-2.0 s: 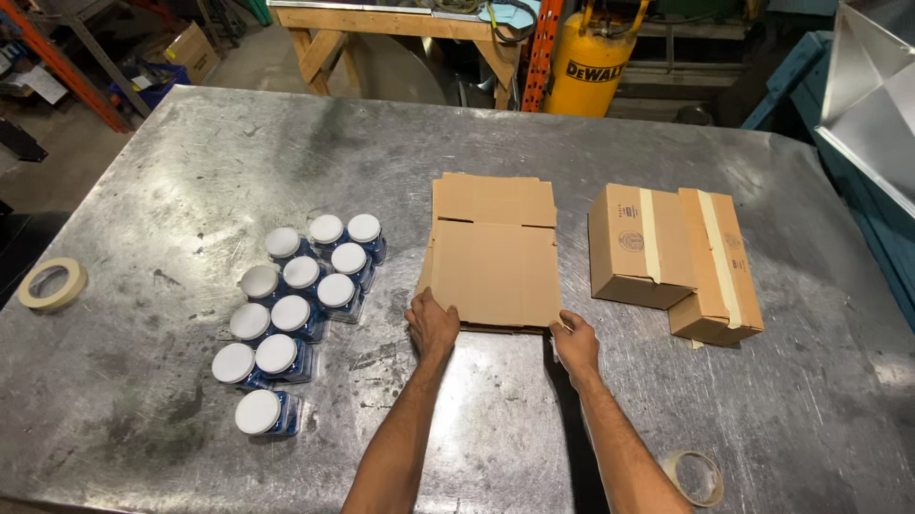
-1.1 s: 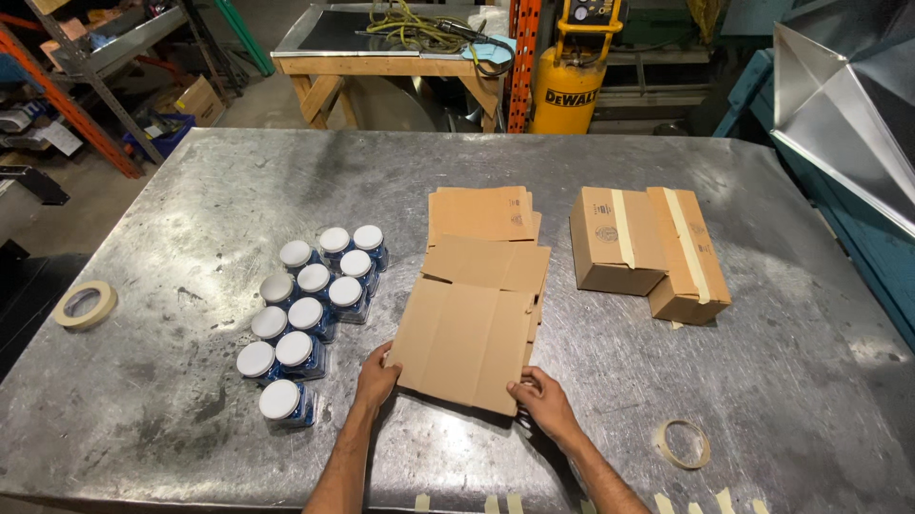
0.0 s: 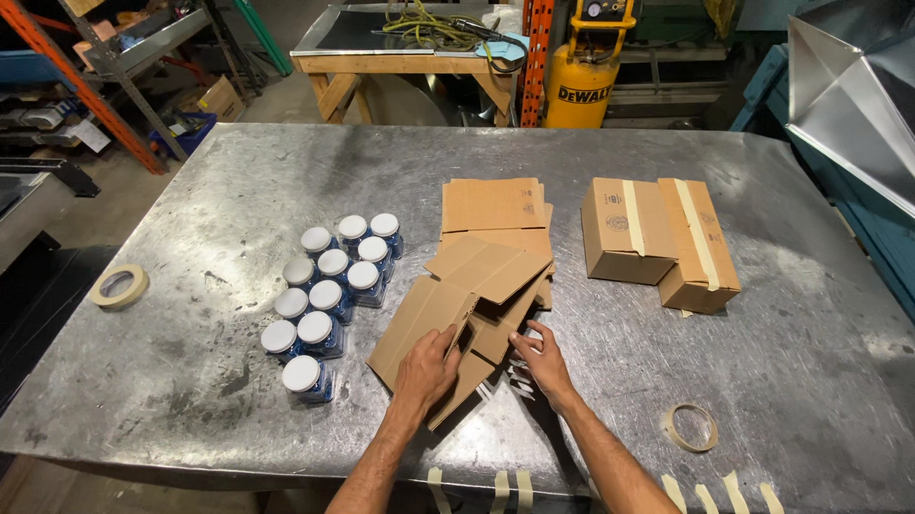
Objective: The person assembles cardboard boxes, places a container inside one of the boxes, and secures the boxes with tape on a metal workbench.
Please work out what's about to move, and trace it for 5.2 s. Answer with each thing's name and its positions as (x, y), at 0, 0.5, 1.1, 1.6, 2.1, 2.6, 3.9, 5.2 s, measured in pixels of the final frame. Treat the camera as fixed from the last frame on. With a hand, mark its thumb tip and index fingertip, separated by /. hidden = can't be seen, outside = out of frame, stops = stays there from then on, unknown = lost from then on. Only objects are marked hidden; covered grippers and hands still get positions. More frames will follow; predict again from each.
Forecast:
brown cardboard box: (460, 326) (484, 331) (505, 347) (504, 348) (504, 351) (496, 353) stops
left hand: (455, 351)/(455, 331) (405, 327)/(410, 332) (436, 329)/(438, 328) (435, 331)/(439, 313) (432, 329)/(436, 313) (422, 324)/(422, 311) (429, 333)/(438, 261) (455, 335)/(464, 315)
right hand: (509, 333)/(529, 326) (581, 348)/(569, 327) (593, 375)/(584, 360) (595, 369)/(586, 357) (598, 377)/(594, 361) (592, 389)/(601, 347) (569, 390)/(551, 380) (510, 386)/(533, 334)

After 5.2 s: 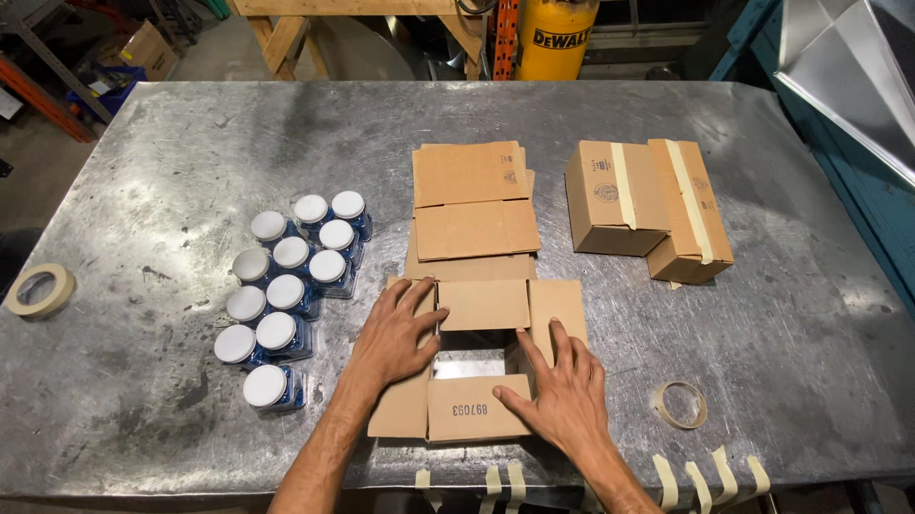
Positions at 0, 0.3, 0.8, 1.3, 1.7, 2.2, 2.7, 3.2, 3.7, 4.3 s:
left hand: (435, 337)/(444, 312) (431, 326)/(450, 311) (434, 329)/(447, 317) (428, 321)/(446, 315) (438, 296)/(432, 267) (447, 342)/(450, 325) (466, 351)/(429, 317) (484, 339)/(437, 306) (482, 353)/(438, 315) (484, 351)/(437, 314)
right hand: (499, 390)/(522, 331) (498, 397)/(520, 334) (521, 371)/(525, 339) (494, 383)/(495, 351) (474, 385)/(477, 340) (509, 379)/(531, 341) (517, 368)/(529, 337) (521, 352)/(540, 313) (519, 371)/(540, 325) (510, 362)/(536, 323)

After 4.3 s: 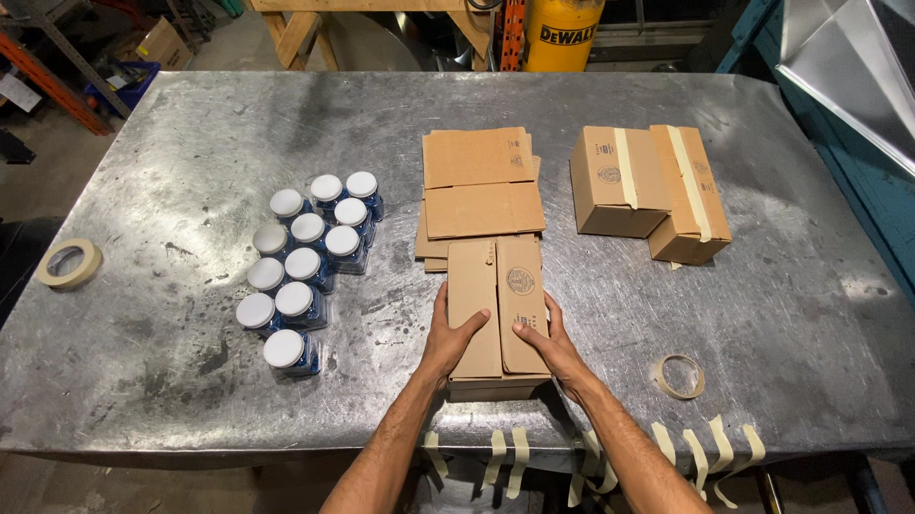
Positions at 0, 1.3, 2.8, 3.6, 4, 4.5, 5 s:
brown cardboard box: (497, 314) (495, 315) (497, 315) (494, 316) (488, 321) (483, 332) (484, 332)
left hand: (491, 313)/(447, 282) (509, 342)/(485, 306) (507, 346)/(445, 286) (502, 346)/(448, 289) (346, 426)/(369, 449) (426, 480)/(425, 458) (446, 502)/(448, 497)
right hand: (516, 325)/(541, 293) (513, 330)/(551, 299) (525, 349)/(518, 332) (518, 356)/(490, 335) (505, 357)/(487, 340) stops

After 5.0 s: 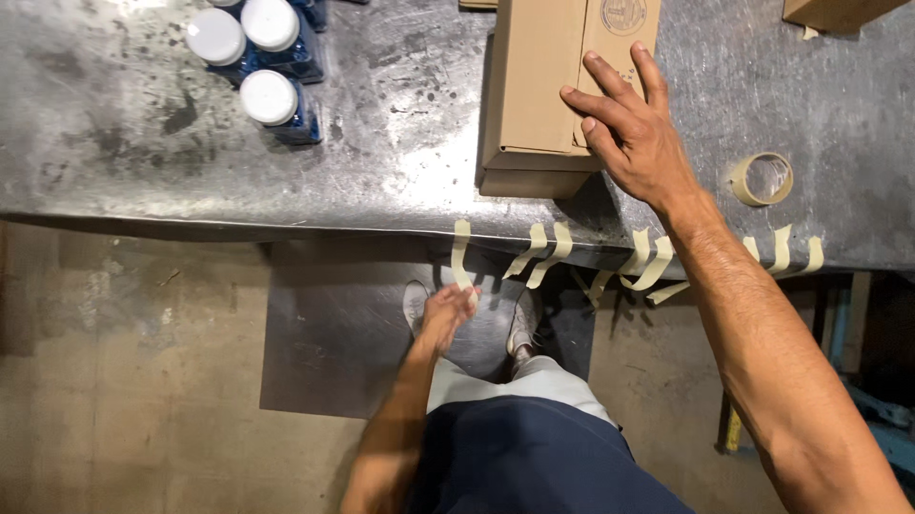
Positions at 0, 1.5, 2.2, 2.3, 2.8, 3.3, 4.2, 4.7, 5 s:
brown cardboard box: (569, 86) (587, 69) (583, 64) (588, 55) (590, 46) (591, 44) (585, 57) stops
masking tape strip: (460, 257) (498, 247) (486, 71) (500, 58) (532, 4) (524, 13) (540, 3) (601, 33) (599, 34)
left hand: (470, 290)/(471, 286) (433, 224)/(447, 234) (489, 37)/(492, 45) outside/(520, 7) outside outside (480, 61)/(472, 57) (549, 132)/(546, 132) (545, 141)/(541, 132)
right hand: (589, 119)/(567, 95) (571, 147)/(573, 101) (572, 145)/(572, 97) (574, 143)/(574, 93) (575, 143)/(575, 93) (574, 142)/(573, 91) (573, 145)/(571, 97) (589, 139)/(585, 90) (620, 123)/(585, 91)

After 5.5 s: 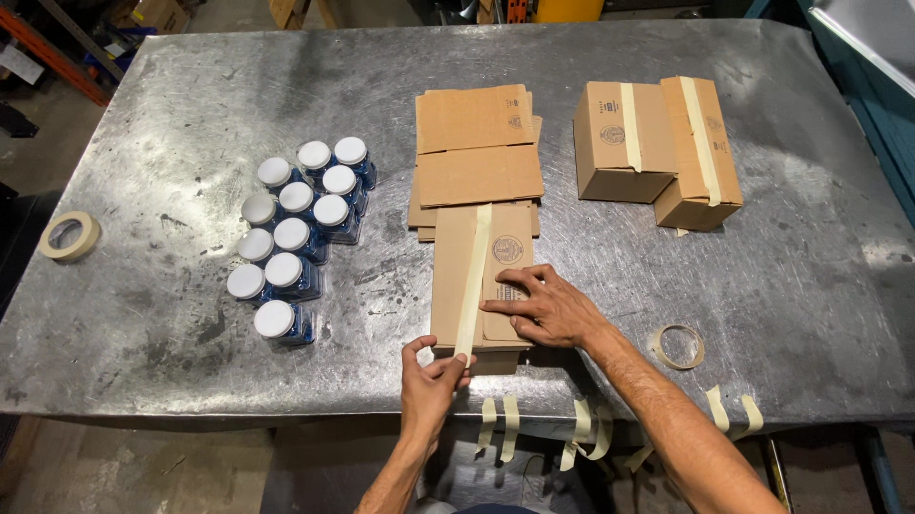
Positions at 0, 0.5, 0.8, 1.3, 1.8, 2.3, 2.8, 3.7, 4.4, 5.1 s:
left hand: (461, 357)/(437, 342) (477, 360)/(448, 359) (473, 354)/(442, 354) (460, 346)/(475, 328) (488, 358)/(487, 341) (472, 349)/(482, 337) (475, 359)/(478, 333) (474, 357)/(477, 338) (473, 359)/(482, 349) (473, 358)/(483, 349)
right hand: (515, 316)/(483, 305) (515, 318)/(489, 308) (516, 322)/(497, 293) (504, 317)/(477, 298) (491, 278)/(478, 246) (481, 227)/(476, 215) (484, 302)/(485, 220) (491, 308)/(481, 292) (505, 350)/(501, 337) (486, 226)/(481, 215)

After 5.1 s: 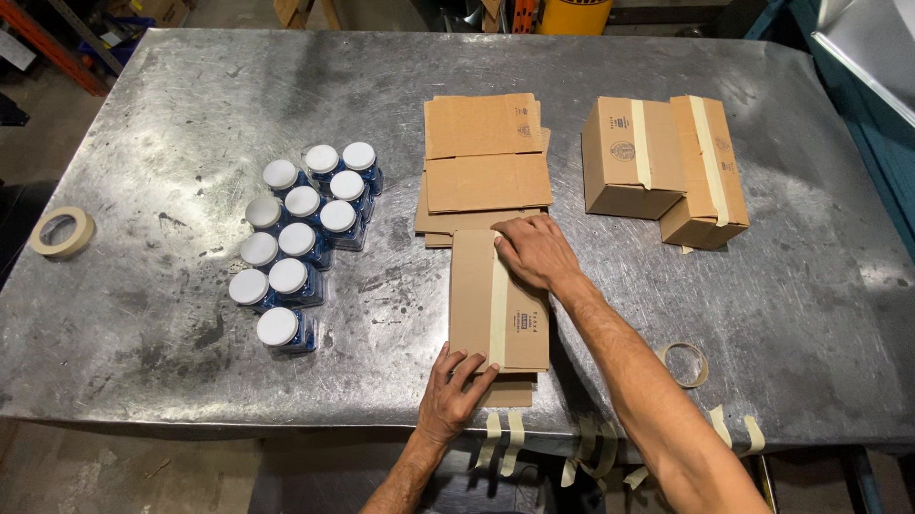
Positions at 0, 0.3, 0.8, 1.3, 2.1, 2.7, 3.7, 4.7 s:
brown cardboard box: (499, 307) (499, 308) (499, 306) (492, 296) (489, 310) (502, 319) (482, 320) (490, 330)
left hand: (483, 374)/(494, 365) (493, 379)/(495, 365) (416, 290)/(427, 293) (433, 289)/(438, 275) (436, 330)/(438, 313) (484, 341)/(463, 296) (455, 359)/(434, 326) (471, 403)/(445, 337)
right hand: (499, 240)/(494, 228) (504, 219)/(504, 216) (563, 284)/(548, 292) (545, 284)/(531, 273) (537, 334)/(546, 283) (548, 337)/(554, 291) (530, 349)/(541, 313) (527, 290)/(527, 259)

